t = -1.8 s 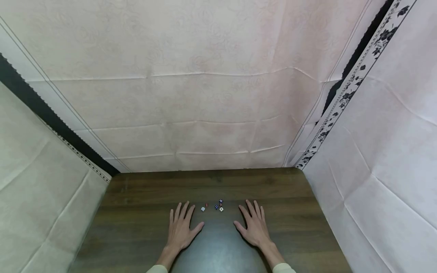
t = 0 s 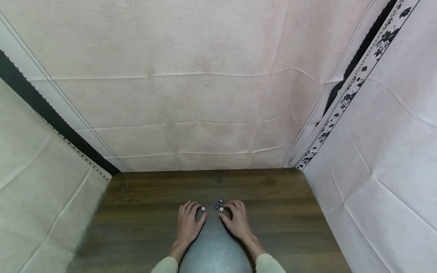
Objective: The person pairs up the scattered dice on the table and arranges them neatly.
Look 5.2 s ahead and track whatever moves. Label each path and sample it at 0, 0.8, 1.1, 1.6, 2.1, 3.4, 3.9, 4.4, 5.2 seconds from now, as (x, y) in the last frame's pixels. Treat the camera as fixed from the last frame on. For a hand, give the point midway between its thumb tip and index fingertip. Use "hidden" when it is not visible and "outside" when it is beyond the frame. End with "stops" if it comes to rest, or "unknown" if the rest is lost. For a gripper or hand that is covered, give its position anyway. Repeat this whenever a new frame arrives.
white die: (221, 209) (222, 209) (222, 210) (222, 209) (223, 213) (222, 227) stops
right hand: (221, 211) (220, 211) (220, 211) (220, 211) (221, 214) (220, 228) stops

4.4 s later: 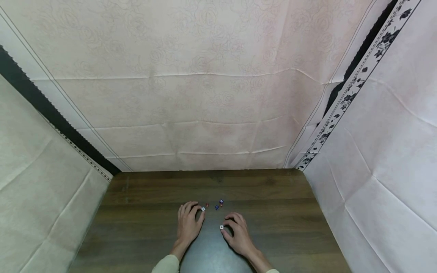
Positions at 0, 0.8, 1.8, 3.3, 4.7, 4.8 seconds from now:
white die: (203, 209) (206, 215) (216, 227) stops
left hand: (202, 211) (205, 217) (214, 229) stops
right hand: (220, 228) (220, 229) (219, 229) (219, 229) (223, 213) (223, 211)

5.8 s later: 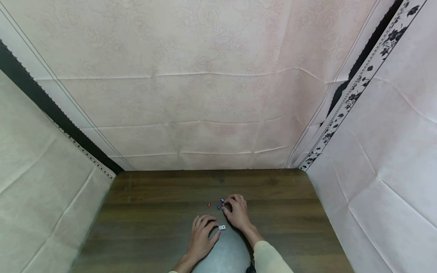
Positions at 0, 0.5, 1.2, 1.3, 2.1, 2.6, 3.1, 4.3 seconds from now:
red die: (223, 205) (223, 205) (224, 207) (225, 208) (224, 219) stops
right hand: (222, 206) (222, 206) (222, 207) (223, 209) (223, 219) stops

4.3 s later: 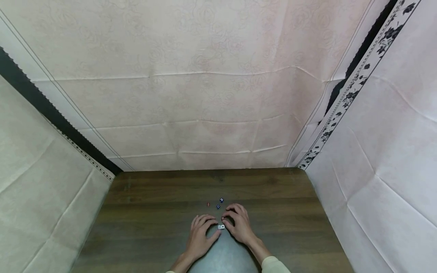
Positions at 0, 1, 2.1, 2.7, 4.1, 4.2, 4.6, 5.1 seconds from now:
red die: (208, 204) (208, 204) (208, 204) (208, 205) (215, 216) (217, 217) stops
left hand: (218, 227) (207, 207) (207, 205) (207, 205) (214, 218) (215, 218) stops

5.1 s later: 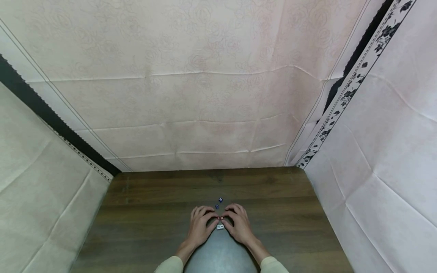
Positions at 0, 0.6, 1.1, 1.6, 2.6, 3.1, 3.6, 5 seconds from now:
blue die: (221, 200) (221, 200) (221, 200) (221, 200) (220, 200) (220, 200) (221, 201) (222, 210)
right hand: (220, 219) (219, 219) (220, 219) (224, 216) (219, 199) (219, 200) (220, 201) (220, 211)

